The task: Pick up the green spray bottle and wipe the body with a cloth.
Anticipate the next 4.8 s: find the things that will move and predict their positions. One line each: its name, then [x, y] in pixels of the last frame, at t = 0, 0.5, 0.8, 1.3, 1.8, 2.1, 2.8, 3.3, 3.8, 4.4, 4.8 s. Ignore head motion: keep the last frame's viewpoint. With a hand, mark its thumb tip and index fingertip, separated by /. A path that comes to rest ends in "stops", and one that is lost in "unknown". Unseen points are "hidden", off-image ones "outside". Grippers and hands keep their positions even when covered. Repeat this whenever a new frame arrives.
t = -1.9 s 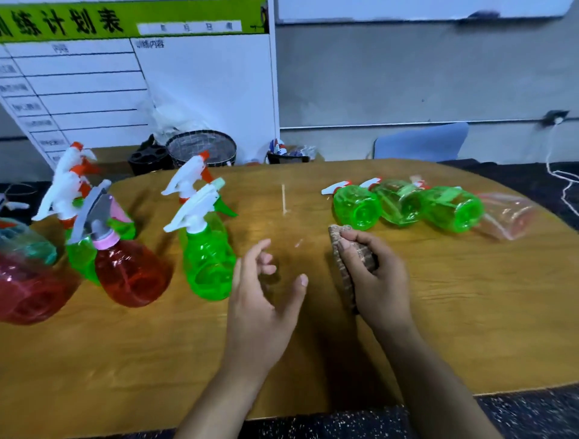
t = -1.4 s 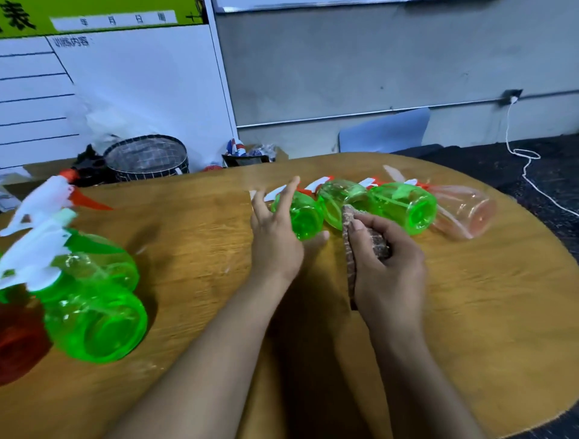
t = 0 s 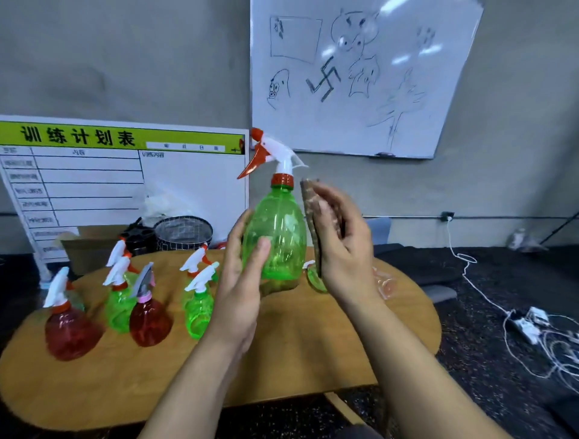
green spray bottle with white and orange trigger: [276, 222] [285, 204] [281, 234] [223, 263] [212, 284] [231, 289] [266, 274] [243, 258] [250, 155] [238, 123] [239, 120]
brown patterned cloth: [313, 222] [287, 231] [294, 211] [221, 285] [211, 295] [231, 323] [284, 271] [250, 250] [262, 129] [252, 114] [243, 139]
left hand: [267, 238]/[257, 208] [257, 210]/[270, 187] [250, 232]/[270, 209] [176, 269]/[208, 249] [173, 288]/[204, 275] [199, 289]/[219, 276] [256, 279]/[255, 261] [232, 258]/[231, 239] [230, 149]/[237, 132] [213, 108]/[228, 98] [212, 107]/[225, 95]
right hand: [319, 204]/[312, 189] [286, 244]/[268, 228] [297, 202]/[286, 187] [223, 289]/[208, 277] [210, 301]/[201, 291] [231, 331]/[221, 319] [281, 273]/[280, 258] [247, 252]/[242, 240] [273, 130]/[264, 111] [260, 109]/[250, 88] [242, 146]/[230, 131]

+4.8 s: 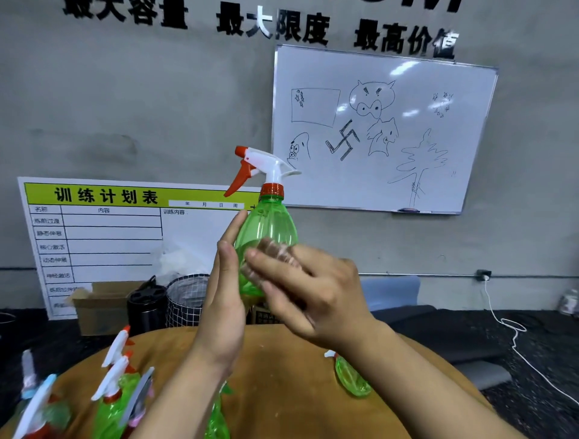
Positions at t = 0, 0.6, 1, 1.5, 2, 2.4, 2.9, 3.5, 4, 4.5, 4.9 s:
green spray bottle with white and orange trigger: [267, 230] [266, 294] [266, 300] [275, 311] [264, 349] [274, 390] [264, 376] [265, 389] outside outside outside
brown patterned cloth: [271, 259] [280, 289] [304, 296] [307, 296] [273, 375] [294, 370] [267, 418] outside outside outside outside
left hand: [235, 237]/[252, 203] [248, 297]/[252, 262] [271, 318]/[252, 276] [266, 325]/[267, 287] [243, 356]/[253, 323] [259, 396]/[262, 358] [243, 376]/[249, 349] [241, 396]/[252, 363] [239, 435]/[260, 412] outside outside
right hand: [270, 270]/[255, 247] [282, 294]/[271, 272] [304, 298]/[303, 270] [308, 295]/[302, 275] [270, 387]/[259, 361] [297, 370]/[291, 343] [265, 433]/[252, 406] outside [305, 432]/[296, 404] outside outside

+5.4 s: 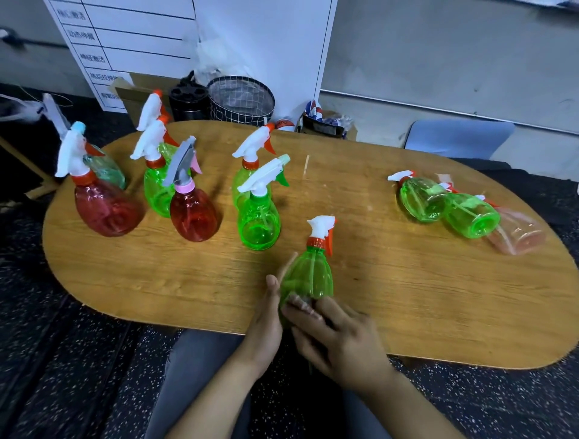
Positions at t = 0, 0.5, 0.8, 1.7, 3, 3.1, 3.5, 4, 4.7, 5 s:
brown patterned cloth: [303, 309] [312, 284] [308, 300] [310, 302] [310, 305] [308, 310] [341, 296] [329, 266] [318, 279] [320, 297]
left hand: [275, 273]/[299, 256] [278, 271]/[297, 257] [285, 273]/[296, 259] [297, 279]/[297, 251] [294, 279]/[300, 254] [300, 278]/[302, 253] [289, 281]/[302, 259] [298, 280]/[304, 253] [287, 276]/[299, 256] [284, 274]/[304, 256]
right hand: [298, 324]/[288, 304] [304, 300]/[295, 281] [310, 316]/[297, 296] [313, 320]/[302, 293] [302, 322]/[294, 297] [303, 330]/[293, 303] [350, 293]/[346, 280] [327, 278]/[321, 254] [309, 298]/[304, 271] [319, 314]/[309, 286]

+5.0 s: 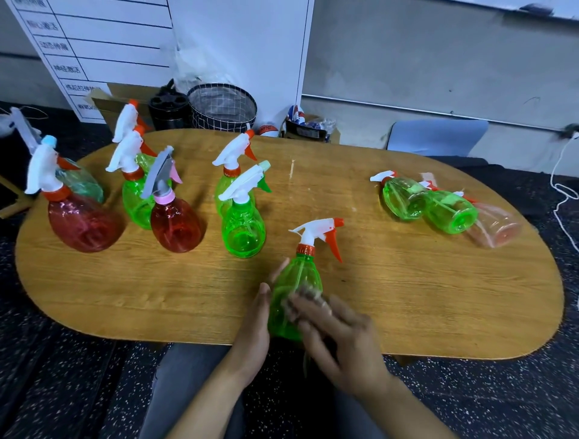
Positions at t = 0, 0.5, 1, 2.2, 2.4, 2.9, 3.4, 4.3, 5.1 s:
brown patterned cloth: [306, 301] [294, 311] [336, 288] [287, 330] [313, 277] [296, 330] [313, 265] [290, 276] [293, 335]
left hand: [269, 281]/[289, 261] [264, 279]/[291, 262] [292, 284]/[286, 254] [260, 281]/[291, 257] [258, 282]/[285, 260] [258, 278]/[285, 258] [290, 291]/[288, 260] [264, 280]/[286, 264] [254, 274]/[283, 261]
right hand: [305, 318]/[294, 291] [287, 337]/[274, 310] [341, 275]/[336, 263] [284, 347]/[272, 333] [307, 298]/[299, 273] [291, 351]/[281, 333] [318, 264]/[310, 242] [290, 297]/[280, 277] [290, 352]/[273, 332]

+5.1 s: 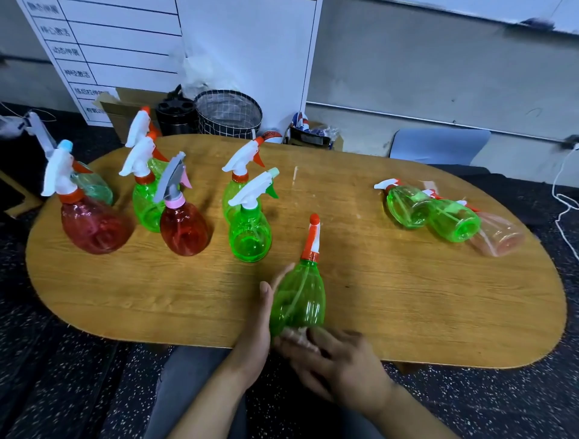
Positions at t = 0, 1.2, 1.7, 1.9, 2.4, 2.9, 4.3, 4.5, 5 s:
green spray bottle with white and orange trigger: [301, 290] [302, 286] [300, 289] [300, 293] [303, 289] [305, 294] [313, 299] stops
brown patterned cloth: [299, 340] [303, 313] [294, 344] [326, 273] [329, 298] [330, 285] [335, 244] [315, 248] [330, 235]
left hand: [261, 279]/[289, 267] [290, 295]/[298, 269] [267, 285]/[306, 280] [269, 279]/[290, 268] [305, 295]/[295, 275] [319, 319]/[298, 270] [322, 324]/[307, 276] stops
right hand: [296, 357]/[280, 337] [304, 329]/[291, 306] [291, 357]/[276, 337] [325, 288]/[318, 263] [327, 314]/[321, 289] [335, 288]/[332, 273] [331, 244]/[328, 229] [310, 250]/[305, 235] [327, 236]/[325, 222]

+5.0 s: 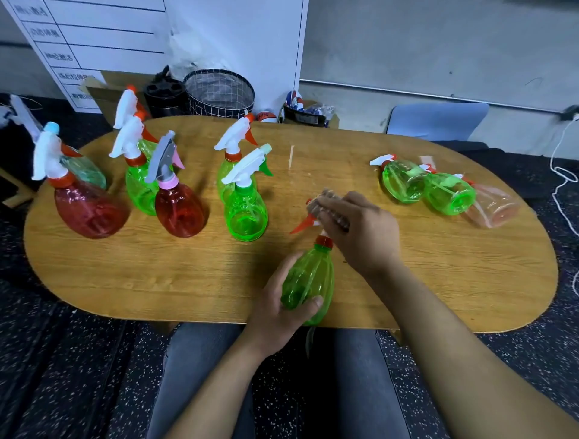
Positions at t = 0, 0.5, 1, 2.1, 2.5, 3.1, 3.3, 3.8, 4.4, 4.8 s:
green spray bottle with white and orange trigger: [311, 275] [311, 274] [313, 273] [313, 274] [311, 262] [311, 265] [310, 264] [307, 261] [315, 265] [316, 266]
brown patterned cloth: [326, 210] [337, 229] [350, 206] [354, 236] [354, 274] [343, 287] [342, 288] [360, 265] [343, 217] [352, 216]
left hand: [321, 297]/[306, 253] [322, 298]/[305, 250] [323, 298]/[305, 252] [325, 300]/[309, 254] [311, 285]/[295, 242] [318, 278]/[298, 244] [321, 284]/[301, 251] [315, 278]/[290, 238] [325, 286]/[306, 244] [328, 288]/[307, 244]
right hand: [323, 210]/[320, 197] [331, 232]/[327, 217] [342, 200]/[342, 190] [337, 224]/[334, 222] [350, 257]/[342, 252] [342, 268]/[333, 256] [340, 271]/[331, 258] [360, 246]/[358, 233] [338, 216]/[339, 201] [345, 214]/[348, 200]

